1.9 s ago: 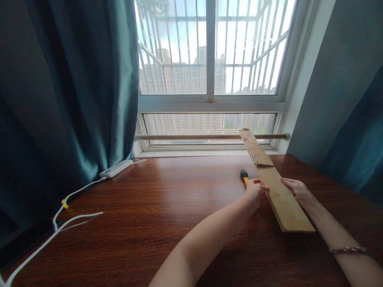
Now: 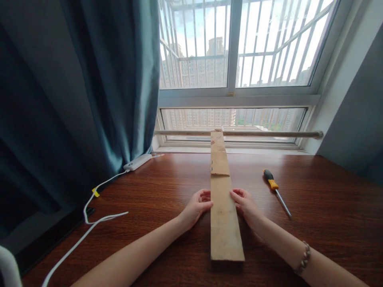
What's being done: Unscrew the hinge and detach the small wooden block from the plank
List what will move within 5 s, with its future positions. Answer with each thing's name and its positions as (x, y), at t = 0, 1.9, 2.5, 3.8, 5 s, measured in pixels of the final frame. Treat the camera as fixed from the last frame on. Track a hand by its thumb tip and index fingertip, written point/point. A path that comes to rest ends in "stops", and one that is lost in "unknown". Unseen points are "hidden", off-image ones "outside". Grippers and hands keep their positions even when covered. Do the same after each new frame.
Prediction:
small hinged wooden block: (220, 168) (198, 166) stops
black and yellow screwdriver: (275, 188) (275, 188) (274, 187) (233, 151) (226, 152)
left hand: (214, 203)/(213, 194) (207, 170)/(206, 174) (206, 169)/(204, 167) stops
right hand: (229, 191)/(231, 192) (197, 189)/(199, 170) (268, 176)/(276, 181) (231, 150)/(234, 152) (223, 157)/(224, 151)

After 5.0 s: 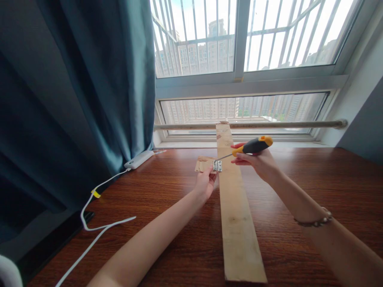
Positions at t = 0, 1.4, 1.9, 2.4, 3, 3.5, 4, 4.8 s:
right hand: (236, 155)/(236, 147) (242, 147)/(244, 150) (239, 150)/(242, 148) (239, 151)/(243, 153) (244, 157)/(247, 152) (237, 153)/(241, 150) (238, 153)/(241, 151) (240, 149)/(243, 152)

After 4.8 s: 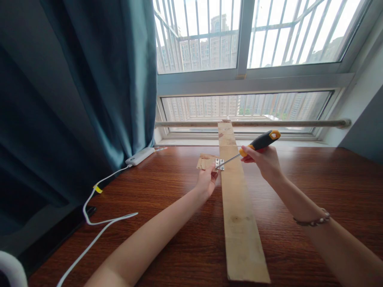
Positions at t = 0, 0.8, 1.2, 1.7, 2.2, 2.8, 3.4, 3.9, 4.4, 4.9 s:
black and yellow screwdriver: (248, 149) (246, 150) (259, 165) (251, 178) stops
right hand: (242, 147)/(245, 150) (241, 146)/(244, 149) (253, 158)/(257, 162) (247, 173)/(249, 171) (243, 172)/(250, 170) (219, 168)/(219, 167) (218, 167)/(220, 168) (221, 166)/(220, 166) (219, 167)/(218, 167) (222, 159)/(222, 160)

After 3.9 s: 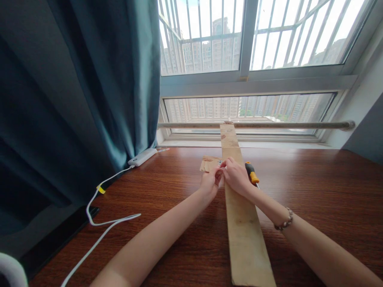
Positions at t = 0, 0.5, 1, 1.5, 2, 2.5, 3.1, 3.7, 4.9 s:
dark metal screw: hidden hidden (222, 162) (220, 162) (220, 161) (221, 162) (230, 151) hidden hidden
right hand: (224, 168)/(223, 168) (222, 168)/(221, 169) (225, 160)/(225, 161) (221, 161)/(222, 162) (222, 160)/(223, 162) (222, 160)/(223, 162) (232, 148)/(234, 153) (261, 167)/(261, 165) unknown

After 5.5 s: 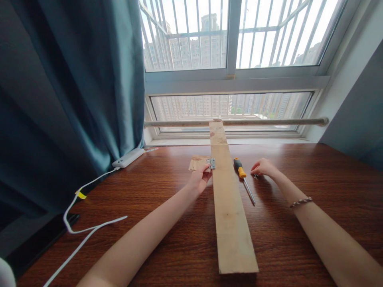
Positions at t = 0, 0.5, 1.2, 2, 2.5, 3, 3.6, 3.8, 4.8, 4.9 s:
black and yellow screwdriver: (242, 176) (242, 176) (242, 176) (248, 159) (242, 148) (243, 148) (238, 147) (238, 148) (241, 151) (240, 151)
right hand: (252, 173)/(252, 172) (252, 173)/(255, 172) (252, 175)/(253, 174) (246, 154)/(248, 159) (240, 147)/(242, 147) (241, 146)/(244, 148) (235, 150)/(237, 143) (233, 151)/(238, 147) (234, 150)/(238, 152) (234, 150)/(237, 151)

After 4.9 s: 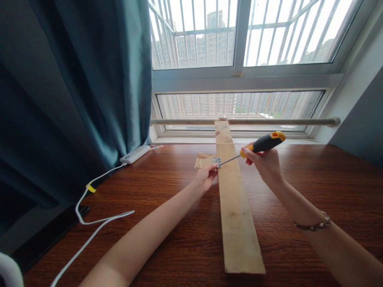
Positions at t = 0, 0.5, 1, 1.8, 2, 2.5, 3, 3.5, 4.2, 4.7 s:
long wooden plank: (231, 184) (231, 184) (231, 184) (231, 184) (231, 185) (231, 185) (232, 185) (231, 185) (235, 201) (235, 201)
small hinged wooden block: (204, 162) (204, 162) (204, 162) (204, 162) (204, 162) (204, 162) (204, 162) (204, 162) (208, 168) (208, 168)
black and yellow screwdriver: (248, 150) (248, 148) (258, 158) (248, 177) (247, 177) (252, 196) stops
dark metal screw: hidden hidden hidden hidden hidden (218, 166) (218, 165) (226, 154) hidden hidden
left hand: (217, 166)/(216, 162) (217, 166)/(216, 163) (217, 166)/(215, 162) (217, 166)/(215, 162) (217, 166)/(216, 162) (218, 166)/(217, 162) (218, 165)/(218, 162) (218, 166)/(217, 162) (220, 176)/(219, 171) (221, 176)/(219, 171)
right hand: (241, 149)/(245, 150) (242, 152)/(243, 149) (252, 153)/(256, 158) (243, 170)/(249, 169) (244, 163)/(249, 164) (220, 166)/(220, 166) (218, 165)/(220, 166) (226, 154)/(229, 154) (222, 168)/(222, 168) (223, 168)/(223, 170)

